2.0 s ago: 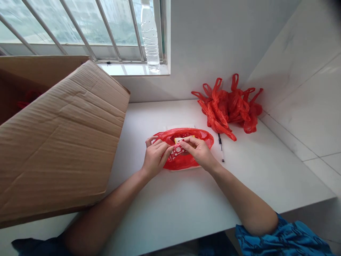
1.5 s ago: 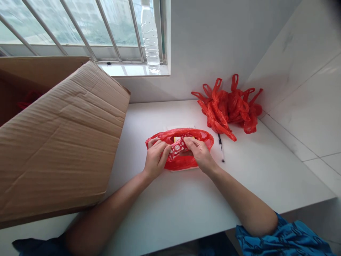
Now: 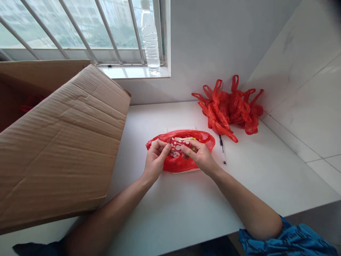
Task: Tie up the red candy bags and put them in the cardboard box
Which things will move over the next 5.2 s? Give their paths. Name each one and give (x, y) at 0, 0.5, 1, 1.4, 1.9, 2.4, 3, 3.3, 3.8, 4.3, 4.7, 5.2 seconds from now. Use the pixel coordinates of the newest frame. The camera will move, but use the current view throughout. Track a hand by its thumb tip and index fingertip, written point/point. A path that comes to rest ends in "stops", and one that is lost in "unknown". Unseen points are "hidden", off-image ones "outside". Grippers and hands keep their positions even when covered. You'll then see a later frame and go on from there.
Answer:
yellow and white snack packet: (185, 140) (199, 134) (197, 136) (195, 138) (192, 139) (191, 140) (184, 143) (182, 151) (187, 159) stops
red polka-dot candy packet: (178, 145) (191, 137) (187, 136) (185, 137) (181, 139) (181, 139) (178, 150) (177, 160) stops
red candy packet with round white label: (176, 154) (175, 154) (168, 143) (170, 145) (176, 148) (178, 149) hidden hidden hidden hidden hidden hidden
dark red packet with gold pattern: hidden hidden hidden hidden hidden hidden hidden hidden (182, 141) (175, 139) (179, 146) (177, 147)
left hand: (171, 145)/(169, 150) (175, 157)/(177, 150) (173, 144)/(172, 139) (171, 143)/(170, 139) (175, 146)/(174, 144) (171, 143)/(175, 144) (172, 146)/(174, 143) (174, 150)/(176, 146) (175, 144)/(180, 141) (169, 138)/(168, 134) (174, 140)/(173, 137) (169, 140)/(170, 136)
right hand: (181, 147)/(178, 147) (190, 139)/(188, 139) (193, 136)/(186, 140) (191, 137)/(182, 142) (187, 140)/(179, 142) (184, 143)/(178, 142) (178, 153)/(173, 147) (179, 153)/(176, 146) (191, 142)/(188, 142) (185, 142)/(183, 137) (185, 144)/(181, 142) (192, 140)/(186, 136)

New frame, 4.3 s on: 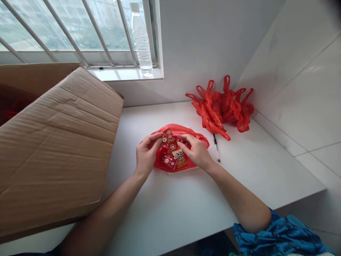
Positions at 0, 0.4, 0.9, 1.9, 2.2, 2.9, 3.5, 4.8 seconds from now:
dark red packet with gold pattern: (169, 140) (173, 147) (165, 145) stops
red polka-dot candy packet: hidden hidden (181, 138) (175, 144) (176, 147) (177, 152) (174, 144) (176, 143)
left hand: (163, 140)/(163, 136) (168, 142)/(167, 139) (164, 141)/(164, 137) (174, 148)/(172, 148) (174, 148)/(171, 153) (175, 148)/(172, 154) (170, 145)/(170, 144) (158, 143)/(163, 137)
right hand: (180, 143)/(177, 138) (179, 144)/(175, 143) (186, 140)/(181, 136) (181, 140)/(176, 143) (181, 141)/(180, 147) (180, 141)/(185, 150) (181, 141)/(178, 144) (192, 137)/(193, 125)

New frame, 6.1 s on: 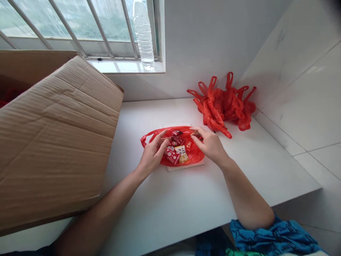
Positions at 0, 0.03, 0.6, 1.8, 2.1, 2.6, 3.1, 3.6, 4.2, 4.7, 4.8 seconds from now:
red plastic candy bag: (177, 147) (177, 147) (177, 147) (177, 147) (177, 146) (175, 136) (179, 139) (185, 147) (176, 129) (178, 141) (181, 139)
left hand: (169, 140)/(168, 131) (168, 140)/(169, 131) (170, 142)/(172, 140) (148, 136)/(144, 126) (150, 144)/(149, 142) (126, 114)/(127, 109) (140, 124)/(137, 113) (172, 150)/(152, 124) (134, 84)/(136, 85) (184, 117)/(182, 121) (187, 121)/(182, 128)
right hand: (192, 138)/(188, 131) (191, 141)/(187, 134) (187, 139)/(183, 136) (208, 131)/(208, 132) (205, 137)/(208, 142) (216, 113)/(211, 110) (210, 121)/(209, 114) (224, 134)/(223, 134) (230, 58)/(219, 65) (185, 100)/(174, 96) (195, 92)/(179, 95)

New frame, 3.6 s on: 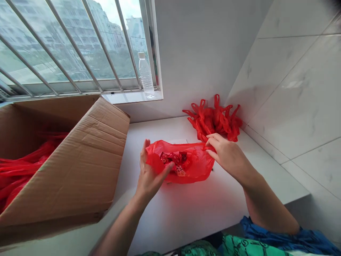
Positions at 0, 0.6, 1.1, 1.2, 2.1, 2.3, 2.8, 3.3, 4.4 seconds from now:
red plastic candy bag: (180, 161) (170, 149) (173, 157) (176, 155) (175, 156) (176, 156) (173, 158) (168, 155) (172, 159)
left hand: (170, 164)/(154, 145) (143, 122)/(144, 122) (177, 138)/(176, 141) (180, 141)/(177, 147) (174, 137)/(172, 138) (174, 138)/(174, 139) (173, 138)/(177, 137) (152, 136)/(148, 135) (170, 152)/(168, 147)
right hand: (210, 149)/(209, 150) (201, 103)/(197, 104) (176, 129)/(169, 124) (183, 122)/(173, 123) (177, 131)/(175, 129) (179, 131)/(179, 139) (176, 141)/(179, 142) (201, 156)/(205, 161) (179, 162)/(175, 143)

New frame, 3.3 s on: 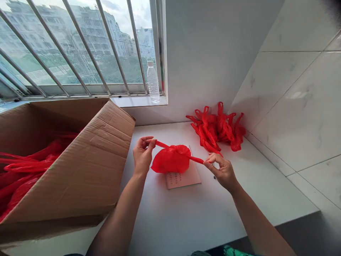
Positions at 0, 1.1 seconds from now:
left hand: (156, 140)/(153, 138) (173, 157)/(171, 151)
right hand: (205, 162)/(208, 167) (182, 167)/(178, 147)

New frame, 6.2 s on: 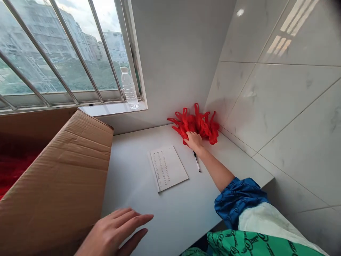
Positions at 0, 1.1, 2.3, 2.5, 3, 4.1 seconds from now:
red plastic candy bag: (188, 132) (169, 167) (163, 160) (164, 158) (174, 164) (172, 167)
left hand: (142, 237)/(155, 225) (166, 160)/(161, 148) (145, 153)/(145, 154) (147, 153)/(139, 144) (168, 174)/(167, 184) (169, 180)/(162, 191)
right hand: (185, 138)/(186, 134) (168, 160)/(169, 145) (180, 147)/(181, 149) (186, 143)/(188, 141) (190, 161)/(187, 159) (183, 171)/(179, 156)

